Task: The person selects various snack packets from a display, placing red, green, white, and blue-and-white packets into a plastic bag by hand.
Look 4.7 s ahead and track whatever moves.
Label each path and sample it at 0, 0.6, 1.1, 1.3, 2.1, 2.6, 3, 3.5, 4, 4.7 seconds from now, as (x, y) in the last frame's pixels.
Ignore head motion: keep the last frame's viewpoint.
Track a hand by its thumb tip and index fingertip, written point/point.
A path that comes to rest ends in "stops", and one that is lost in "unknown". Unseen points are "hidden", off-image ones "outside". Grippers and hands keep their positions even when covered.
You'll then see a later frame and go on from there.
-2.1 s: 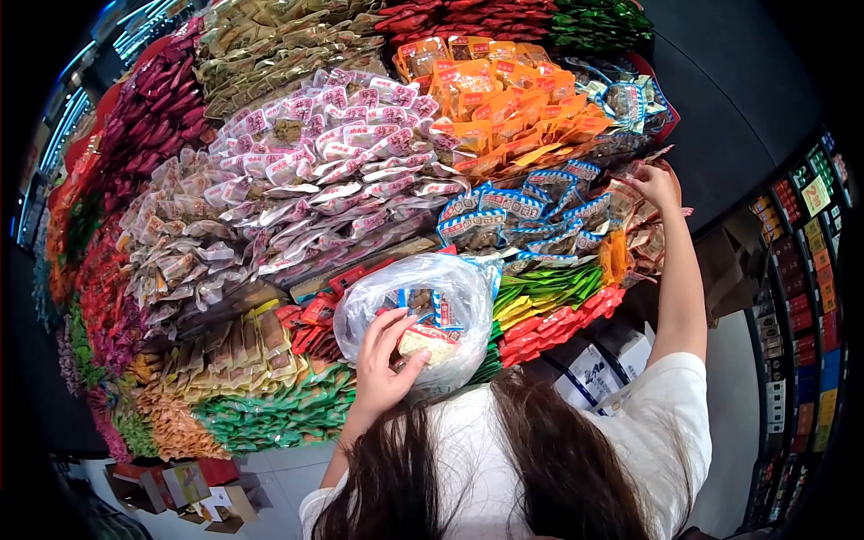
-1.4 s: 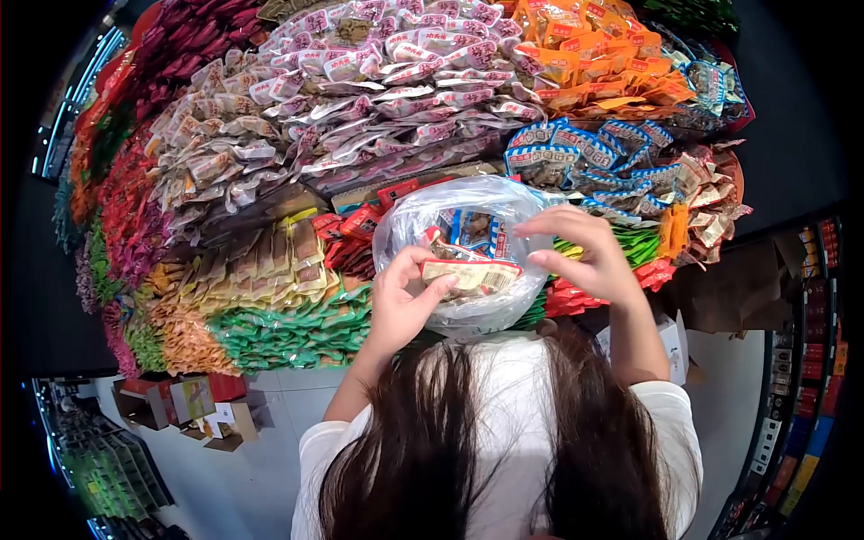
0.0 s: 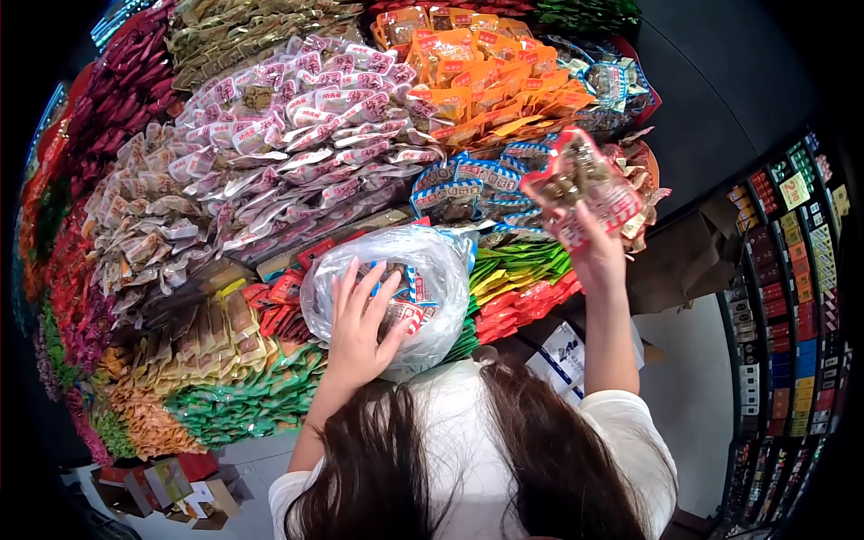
clear plastic bag: (389, 300) (384, 300) (385, 300) (384, 300) (383, 302) (375, 309) (373, 310) (382, 310) (354, 298) (377, 298)
red-edged snack packet: (582, 189) (610, 127) (610, 143) (607, 146) (608, 151) (603, 155) hidden hidden hidden hidden
red-edged snack packet: (400, 317) (400, 317) (400, 317) (400, 317) (400, 317) (382, 319) (377, 321) (377, 317) (366, 352) (593, 162)
left hand: (406, 325)/(400, 282) (403, 325)/(393, 291) (402, 326)/(392, 290) (402, 326)/(392, 290) (402, 326)/(383, 279) (382, 340)/(345, 283) (354, 352)/(348, 301) (347, 356)/(331, 310) (364, 370)/(349, 333) (417, 336)/(396, 280)
right hand: (581, 203)/(576, 176) (624, 135)/(619, 128) (611, 148)/(595, 141) (599, 152)/(583, 150) (596, 157)/(586, 159) (620, 165)/(594, 156) (421, 300)/(402, 297) (396, 321)/(420, 303) (398, 357)/(387, 341) (592, 175)/(591, 155)

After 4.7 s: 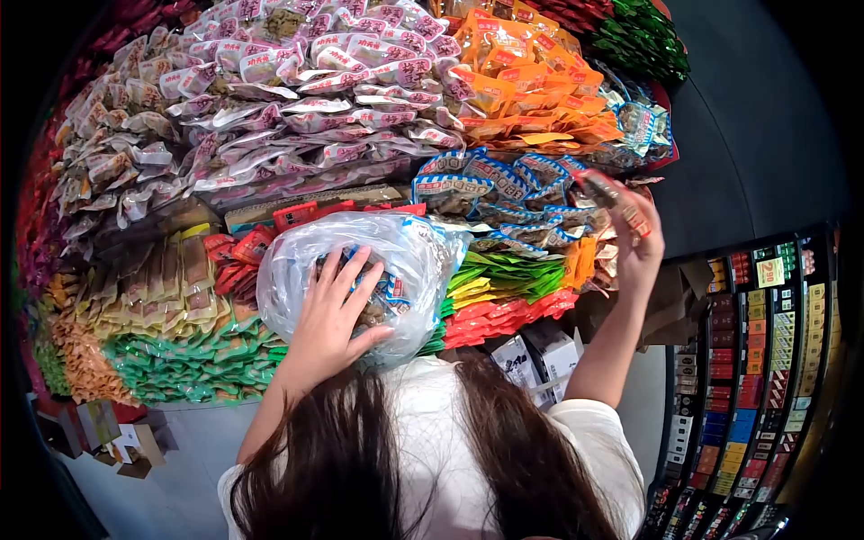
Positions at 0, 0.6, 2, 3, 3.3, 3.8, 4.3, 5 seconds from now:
clear plastic bag: (358, 283) (359, 289) (372, 292) (388, 273) (370, 271) (329, 275) (339, 272) (332, 256)
red-edged snack packet: (614, 201) (608, 183) hidden hidden hidden hidden hidden hidden
blue-and-white peanut packet: hidden hidden (368, 278) (390, 263) (363, 272) (312, 263) (252, 236) (317, 269)
blue-edged clear snack packet: hidden hidden hidden hidden hidden hidden (290, 284) (344, 277)
left hand: (389, 332)/(380, 267) (386, 328)/(378, 271) (351, 308)/(335, 248) (391, 255)/(372, 220) (376, 287)/(368, 269) (300, 270)/(307, 262) (237, 257)/(249, 248) (336, 324)/(314, 269)
right hand: (610, 213)/(615, 194) (607, 187)/(600, 174) (414, 304)/(397, 280) (419, 296)/(432, 217) (396, 300)/(406, 223) (374, 273)/(348, 216) (379, 242)/(363, 217) (298, 343)/(358, 235)

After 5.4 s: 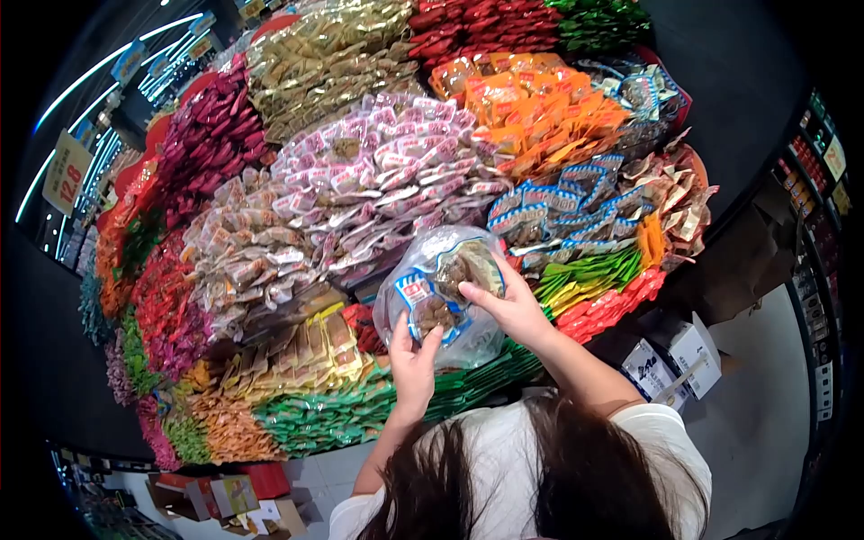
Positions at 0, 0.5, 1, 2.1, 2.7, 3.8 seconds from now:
blue-and-white peanut packet: (427, 305) (431, 304) (429, 309) (435, 313) (421, 304) (440, 328)
blue-edged clear snack packet: (468, 270) (598, 185) (654, 77) (616, 64) hidden hidden
left hand: (439, 328)/(421, 300) (430, 331)/(418, 305) (431, 334)/(420, 309) (435, 335)/(417, 318) (419, 329)/(405, 304) (436, 357)/(425, 331)
right hand: (464, 285)/(460, 256) (604, 193)/(602, 180) (652, 77)/(654, 70) (608, 56)/(608, 57) (561, 93)/(553, 79) (456, 357)/(443, 326)

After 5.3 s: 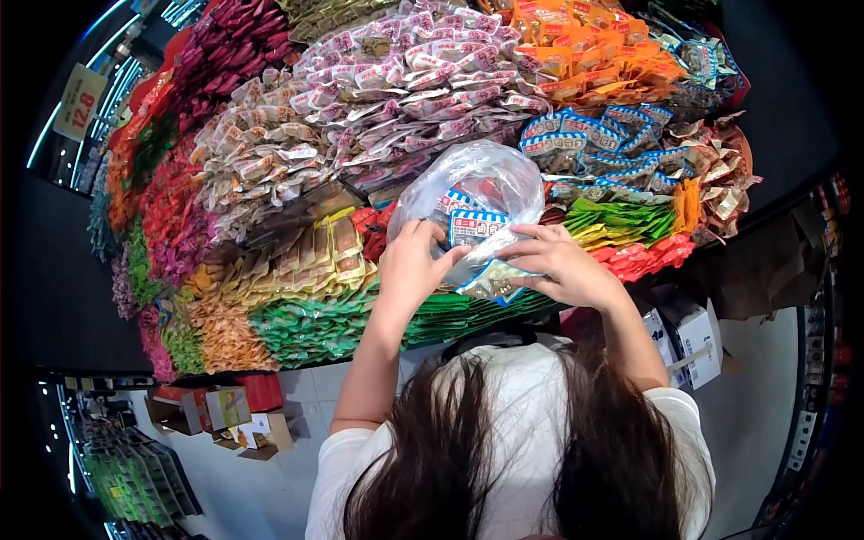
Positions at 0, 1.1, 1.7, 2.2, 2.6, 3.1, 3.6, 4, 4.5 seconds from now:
clear plastic bag: (468, 209) (455, 214) (455, 214) (455, 214) (455, 214) (455, 214) (455, 214) (455, 214) (443, 221)
blue-and-white peanut packet: (478, 238) (468, 231) (454, 226) (422, 238) (417, 238) (430, 242) (425, 226) (439, 197) (455, 200)
blue-edged pale snack packet: (497, 277) (500, 266) (711, 49) (709, 50) (693, 45) (688, 44) hidden hidden hidden
left hand: (461, 253)/(437, 235) (472, 241)/(481, 237) (444, 236)/(455, 228) (409, 251)/(412, 239) (403, 252)/(406, 236) (421, 259)/(418, 248) (423, 253)/(416, 228) (391, 216)/(393, 203) (455, 242)/(425, 216)
right hand: (519, 283)/(509, 267) (515, 279)/(495, 264) (711, 53)/(713, 64) (698, 52)/(699, 57) (682, 41)/(686, 47) (686, 33)/(701, 27) (449, 232)/(413, 169) (452, 196)/(443, 180) (461, 190)/(451, 178)

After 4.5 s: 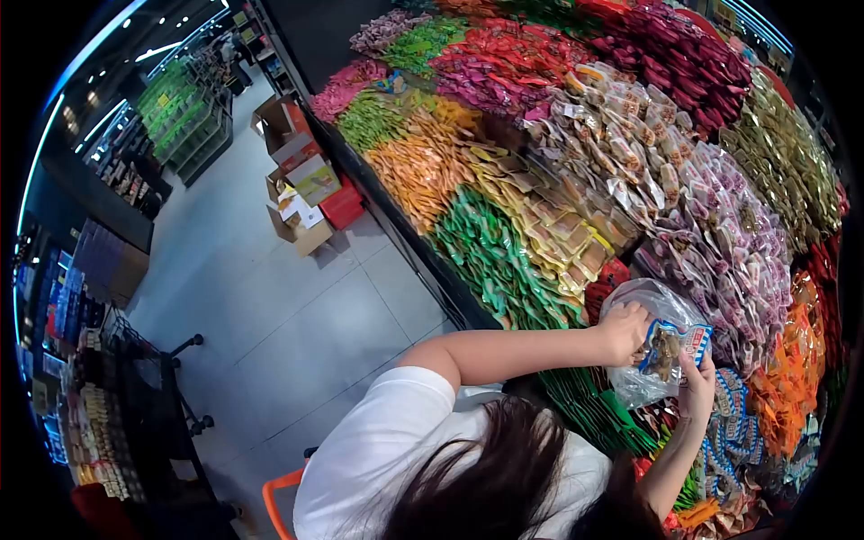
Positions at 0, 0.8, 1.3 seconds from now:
blue-and-white peanut packet: (674, 351) (702, 354) (687, 388)
left hand: (632, 360)/(641, 326) (639, 372)/(654, 356) (654, 351)/(660, 321)
right hand: (684, 354)/(686, 339) (712, 361)/(712, 340) (705, 386)/(705, 360)

